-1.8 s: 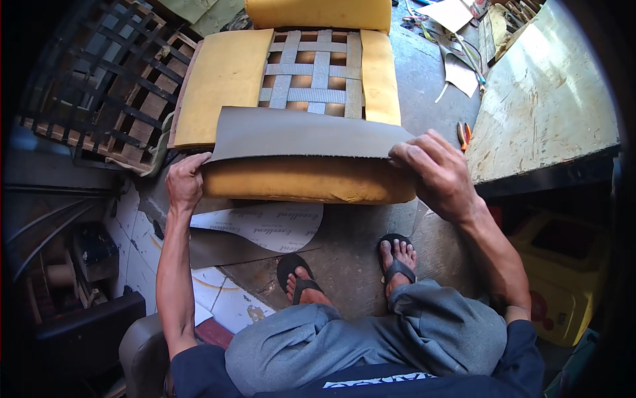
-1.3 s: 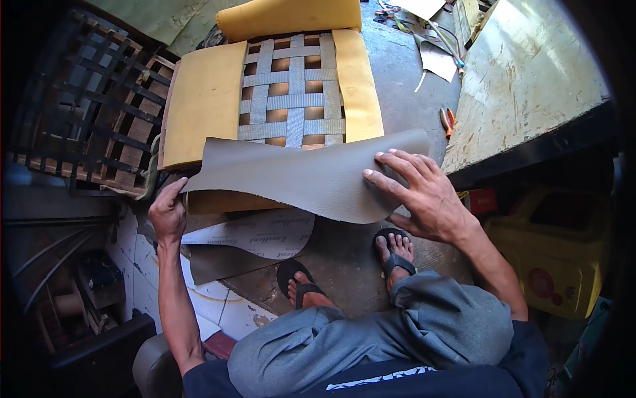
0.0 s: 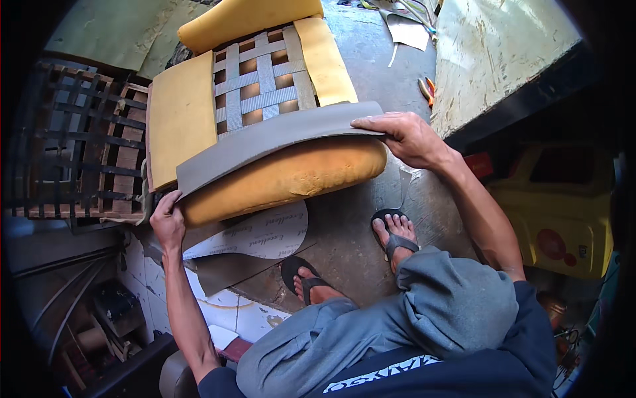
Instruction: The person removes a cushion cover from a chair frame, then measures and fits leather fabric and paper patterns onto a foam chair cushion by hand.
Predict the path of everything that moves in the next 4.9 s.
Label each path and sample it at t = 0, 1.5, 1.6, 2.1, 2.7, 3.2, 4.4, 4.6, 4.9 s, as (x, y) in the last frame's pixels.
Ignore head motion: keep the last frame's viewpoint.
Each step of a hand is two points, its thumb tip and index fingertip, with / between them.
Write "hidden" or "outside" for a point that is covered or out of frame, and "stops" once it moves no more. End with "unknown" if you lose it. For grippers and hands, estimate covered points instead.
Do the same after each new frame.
grey-brown leather panel: (278, 139) (312, 128) (315, 117) (303, 138) (260, 148) (288, 136) (304, 138) (315, 148) (303, 156)
left hand: (173, 201)/(176, 189) (332, 140)/(331, 89) (326, 136)/(336, 121) (329, 175)/(351, 156) (371, 111)/(356, 109) (382, 187)/(375, 143) (346, 184)/(373, 158) (294, 169)/(318, 135) (190, 183)/(204, 164)
right hand: (380, 134)/(356, 120) (377, 144)/(363, 120) (376, 138)/(364, 124) (380, 149)/(368, 135) (357, 111)/(366, 121) (359, 120)/(366, 128) (361, 118)/(366, 128) (363, 117)/(368, 129) (357, 116)/(363, 124)

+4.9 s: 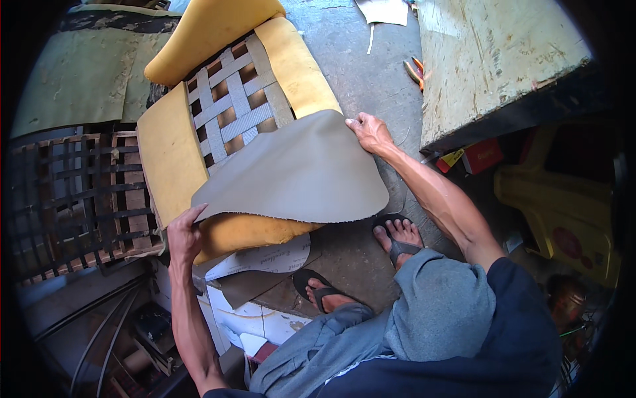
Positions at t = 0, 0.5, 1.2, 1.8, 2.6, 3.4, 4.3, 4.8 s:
grey-brown leather panel: (293, 174) (284, 186) (267, 196) (289, 209) (257, 184) (254, 195) (282, 185) (210, 118)
left hand: (192, 223)/(201, 202) (197, 256)/(202, 241) (202, 256)/(204, 240) (328, 162)/(330, 145) (332, 226)/(351, 177) (330, 224)/(356, 187) (274, 235)/(268, 184) (129, 192)/(128, 177)
right hand: (345, 117)/(355, 123) (347, 122)/(357, 116) (332, 246)/(274, 221) (348, 230)/(332, 170) unknown

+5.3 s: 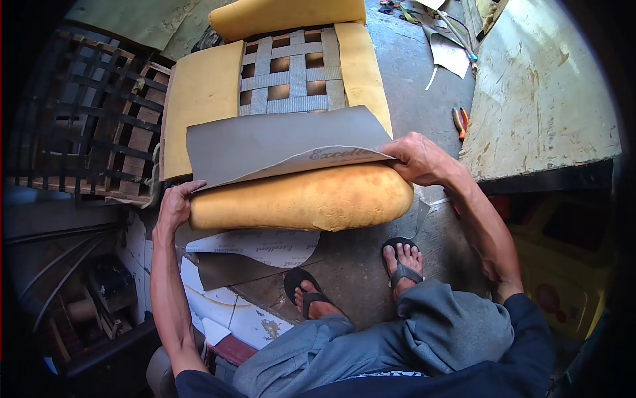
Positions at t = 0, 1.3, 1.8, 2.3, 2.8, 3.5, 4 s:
grey-brown leather panel: (288, 142) (310, 136) (316, 154) (313, 150) (300, 167) (296, 165) (301, 140)
left hand: (186, 195)/(201, 179) (365, 141)/(369, 158) (368, 181)/(377, 162) (346, 180)/(346, 162) (214, 179)/(214, 182) (197, 184)/(186, 182) (338, 154)/(344, 154)
right hand: (394, 163)/(369, 153) (382, 147)/(381, 135) (390, 159)/(387, 152) (375, 170)/(355, 155) (388, 160)/(363, 160) (383, 152)/(364, 158) (366, 194)/(334, 170)

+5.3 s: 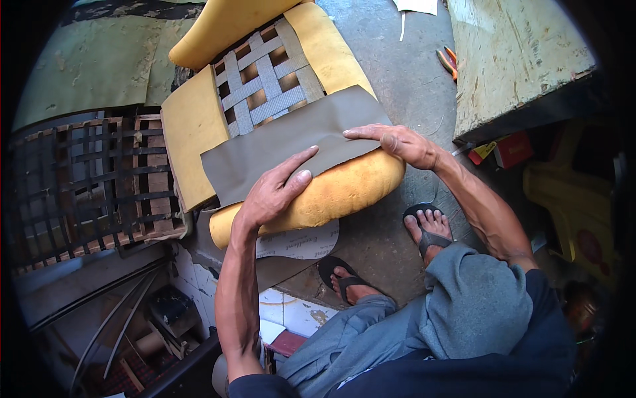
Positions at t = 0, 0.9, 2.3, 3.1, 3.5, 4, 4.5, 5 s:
grey-brown leather panel: (293, 139) (295, 136) (279, 128) stops
leather panel with white printed backing: (293, 246) (293, 246) (290, 240) (325, 250) (308, 227) (301, 221) stops
left hand: (309, 171)/(313, 148) (298, 171)/(303, 151) (323, 244)/(320, 235) (268, 271)/(268, 264) (243, 239)/(241, 235) (228, 236)/(231, 234) (228, 235)/(230, 232) (227, 235)/(235, 235)
right hand: (381, 142)/(349, 133) (414, 98)/(384, 108) (354, 236)/(359, 228) (402, 219)/(389, 219) (423, 188)/(407, 185) (401, 185)/(401, 178) (407, 185)/(410, 179) (411, 174)/(419, 166)

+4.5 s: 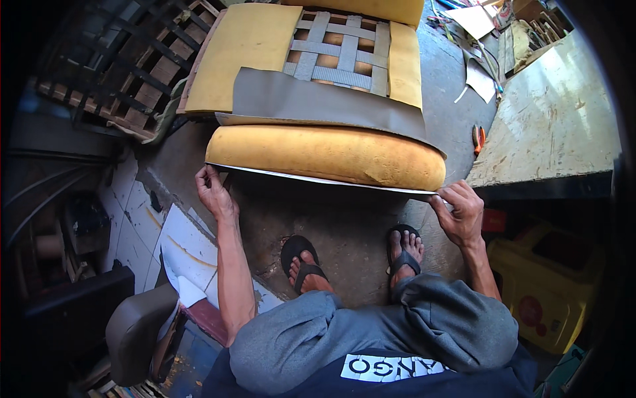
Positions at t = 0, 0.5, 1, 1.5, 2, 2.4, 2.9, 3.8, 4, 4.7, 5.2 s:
grey-brown leather panel: (323, 102) (323, 102) (323, 102) (323, 102) (279, 78) (305, 86) (322, 97) (324, 112) (328, 112) (329, 114) (329, 108)
leather panel with white printed backing: (320, 182) (318, 182) (317, 172) (303, 165) (298, 168) (308, 171) (327, 173) (306, 185) (314, 186) (328, 191) (325, 193)
left hand: (209, 164)/(209, 164) (207, 163)/(213, 169) (217, 162)/(224, 166) (216, 152)/(225, 156) (224, 157)/(218, 160) (213, 155)/(197, 128) (228, 137)/(223, 114) (220, 130)/(227, 124) (214, 132)/(222, 126) (207, 130)/(210, 127) (208, 131)/(211, 128)
right hand: (432, 196)/(436, 192) (434, 190)/(442, 187) (452, 184)/(451, 175) (241, 110)/(246, 84) (227, 121)/(233, 117) (225, 163)/(227, 117) (252, 162)/(233, 122) (395, 186)/(384, 129) (404, 188)/(407, 132) (412, 191)/(433, 142) (408, 191)/(422, 143)

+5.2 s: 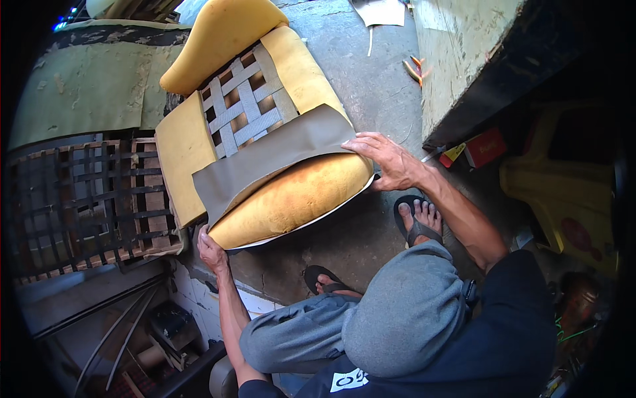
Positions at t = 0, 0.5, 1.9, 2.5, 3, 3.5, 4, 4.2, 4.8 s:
leather panel with white printed backing: (303, 227) (307, 224) hidden (328, 234) stops
right hand: (367, 186)/(343, 140) (369, 181)/(348, 139) (396, 178)/(395, 174) (396, 178)/(396, 174) (397, 177)/(397, 174) (396, 176)/(396, 173) (396, 176)/(397, 174) (396, 175)/(396, 173) (309, 150)/(304, 145)

